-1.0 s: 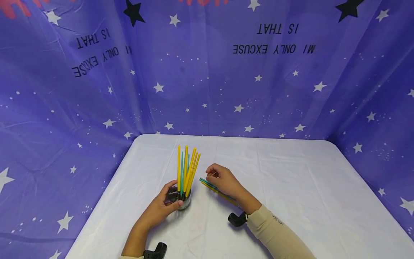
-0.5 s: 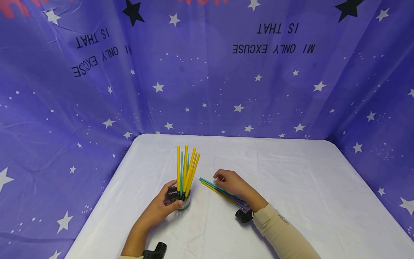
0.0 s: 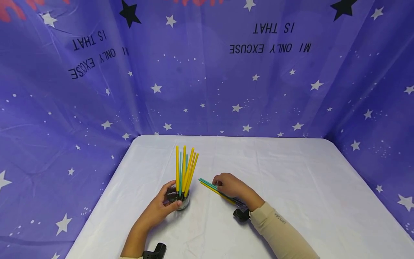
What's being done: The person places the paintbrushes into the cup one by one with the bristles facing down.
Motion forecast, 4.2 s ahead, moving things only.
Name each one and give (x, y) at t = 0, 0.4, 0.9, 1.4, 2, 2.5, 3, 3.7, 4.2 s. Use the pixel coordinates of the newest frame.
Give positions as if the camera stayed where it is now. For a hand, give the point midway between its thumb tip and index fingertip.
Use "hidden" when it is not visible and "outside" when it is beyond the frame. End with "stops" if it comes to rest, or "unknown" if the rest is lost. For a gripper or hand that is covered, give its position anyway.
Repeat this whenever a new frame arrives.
teal paintbrush: (219, 190) (220, 190) (220, 190) (221, 190) (221, 190) (219, 183) (218, 180) (213, 180) (207, 174)
right hand: (216, 188) (216, 189) (216, 188) (217, 187) (217, 186) (216, 181) (214, 175) (209, 170) (206, 165)

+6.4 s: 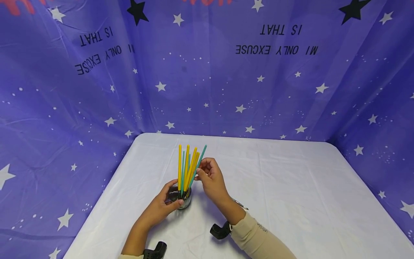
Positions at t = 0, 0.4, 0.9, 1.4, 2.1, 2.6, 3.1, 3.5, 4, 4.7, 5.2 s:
teal paintbrush: (195, 171) (196, 170) (196, 174) (194, 176) stops
teal paintbrush: (227, 195) (227, 195) (227, 195) (227, 195) (227, 195) (227, 195) (227, 195) (216, 188) stops
right hand: (197, 167) (199, 167) (198, 168) (196, 171) (193, 183) (199, 183) (210, 182) (212, 186) stops

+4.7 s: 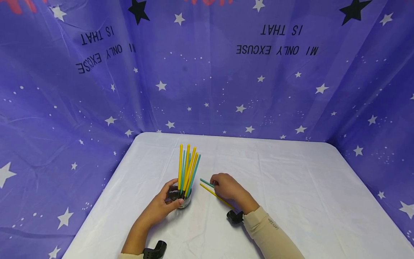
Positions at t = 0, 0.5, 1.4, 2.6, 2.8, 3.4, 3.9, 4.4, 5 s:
teal paintbrush: (218, 189) (218, 188) (219, 188) (213, 177) (212, 175) (210, 169) (206, 163) (198, 168) (192, 179)
right hand: (214, 187) (214, 185) (210, 178) (212, 164) (212, 163) (212, 158) (210, 155) (202, 160) (194, 172)

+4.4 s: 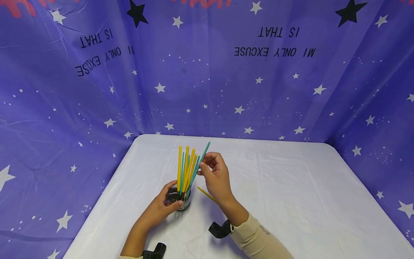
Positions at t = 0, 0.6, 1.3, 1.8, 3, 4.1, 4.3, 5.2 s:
teal paintbrush: (197, 170) (191, 180) stops
yellow paintbrush: (212, 199) hidden hidden hidden (214, 200) (218, 197) (217, 193) (211, 185)
right hand: (201, 161) (194, 173) (194, 181) (199, 185) (205, 196) (205, 184) (205, 180) (208, 167)

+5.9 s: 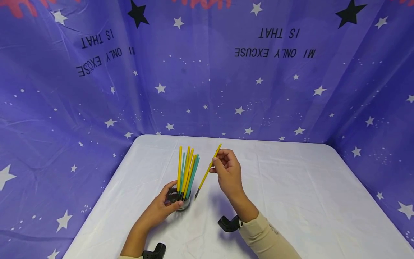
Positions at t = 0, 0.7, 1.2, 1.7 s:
yellow paintbrush: (208, 172) (197, 179) (192, 184) (192, 183)
right hand: (214, 157) (204, 165) (198, 174) (195, 183)

